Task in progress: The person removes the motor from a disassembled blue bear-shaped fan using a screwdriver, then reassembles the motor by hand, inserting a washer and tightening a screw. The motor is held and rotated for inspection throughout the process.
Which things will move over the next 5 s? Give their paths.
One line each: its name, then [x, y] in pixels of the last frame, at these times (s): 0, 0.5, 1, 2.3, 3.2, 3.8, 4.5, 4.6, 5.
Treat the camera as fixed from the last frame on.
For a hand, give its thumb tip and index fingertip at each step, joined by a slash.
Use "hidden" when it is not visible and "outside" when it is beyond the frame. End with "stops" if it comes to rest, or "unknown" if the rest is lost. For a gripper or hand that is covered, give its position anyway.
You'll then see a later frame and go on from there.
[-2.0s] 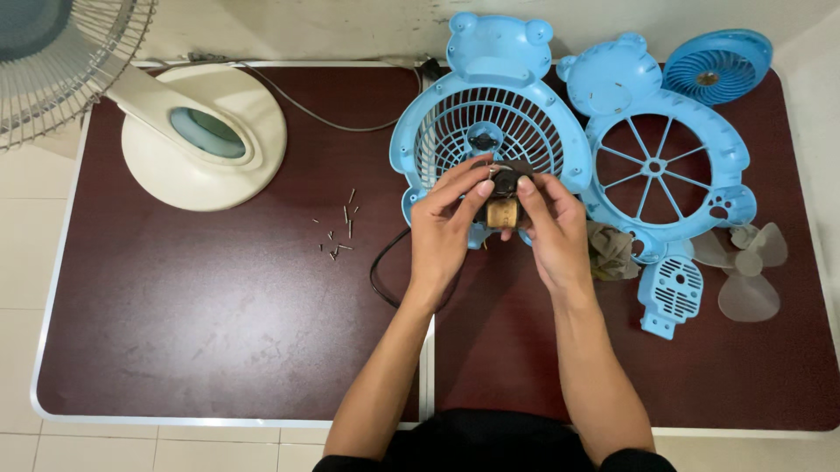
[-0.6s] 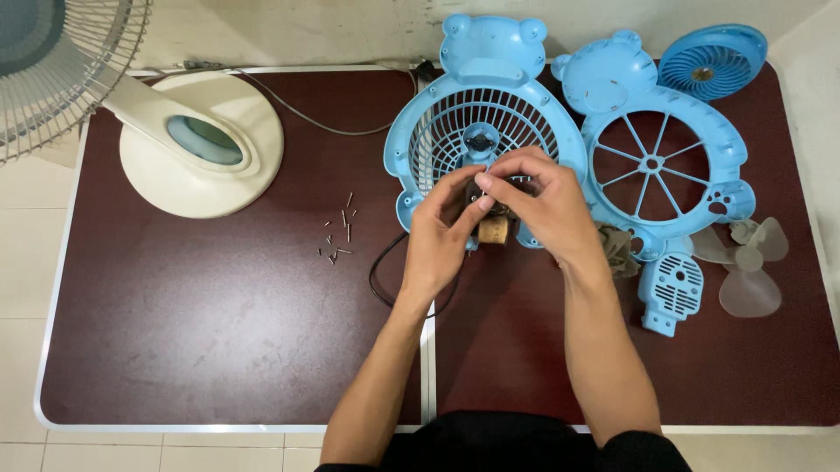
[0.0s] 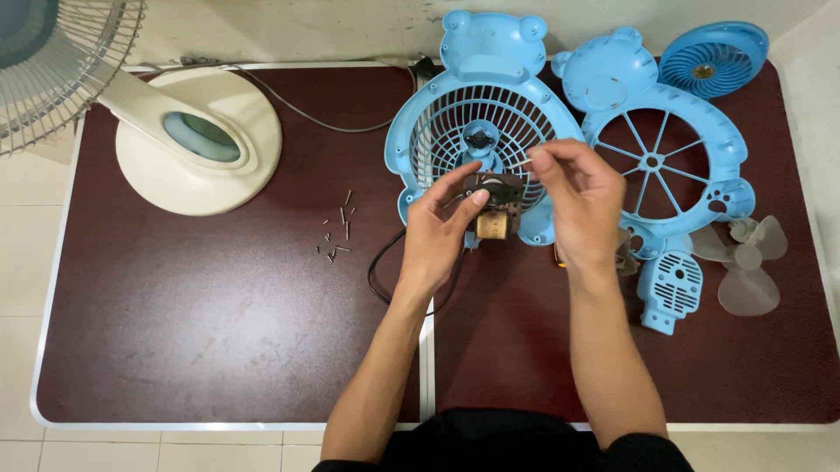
long silver motor screw: [521, 163] [521, 189] [521, 191] hidden hidden hidden [521, 199] hidden hidden
right hand: [536, 156]/[535, 148] [530, 193]/[535, 181] [515, 203]/[529, 178] [516, 195]/[515, 172] [511, 206]/[523, 172] [513, 208]/[526, 171] [516, 208]/[527, 189] [518, 202]/[526, 192] [522, 198]/[525, 188]

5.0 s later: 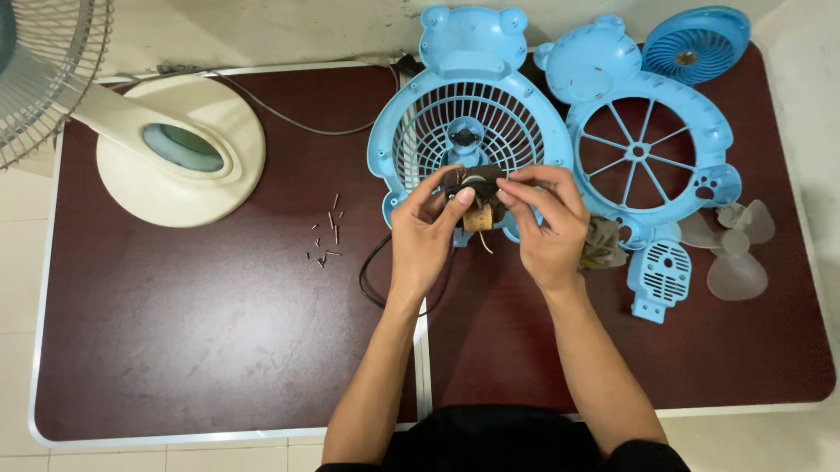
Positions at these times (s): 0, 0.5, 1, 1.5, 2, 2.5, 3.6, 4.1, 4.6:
black and orange screwdriver: hidden [552, 231] [552, 222] [608, 202] [597, 200] [554, 187] [531, 177] [524, 191] [529, 190]
left hand: [468, 193]/[462, 168] [468, 188]/[460, 164] [469, 187]/[462, 168] [468, 185]/[460, 164] [461, 177]/[456, 157] [463, 182]/[458, 163] [464, 189]/[456, 169] stops
right hand: [502, 192]/[504, 181] [575, 215]/[585, 206] [544, 241]/[569, 224] [602, 223]/[618, 210] [600, 209]/[623, 179] [556, 200]/[576, 164] [539, 203]/[546, 154] [520, 206]/[523, 168] [522, 198]/[528, 171]

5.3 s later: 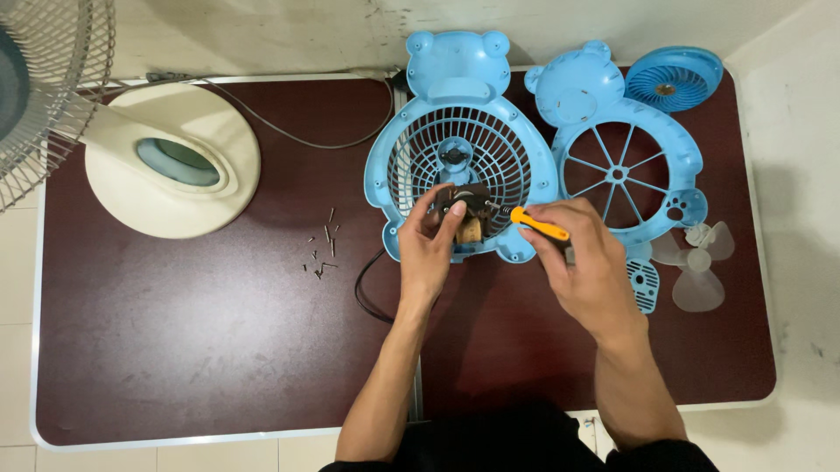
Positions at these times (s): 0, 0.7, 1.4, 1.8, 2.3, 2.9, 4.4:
black and orange screwdriver: [533, 223] [528, 221] [520, 234] [524, 232] [525, 228] stops
right hand: [519, 228]/[536, 205] [522, 231]/[527, 212] [507, 248]/[517, 222] [506, 243]/[533, 221] [515, 233]/[525, 212] [526, 243]/[525, 207] [530, 238]/[535, 227]

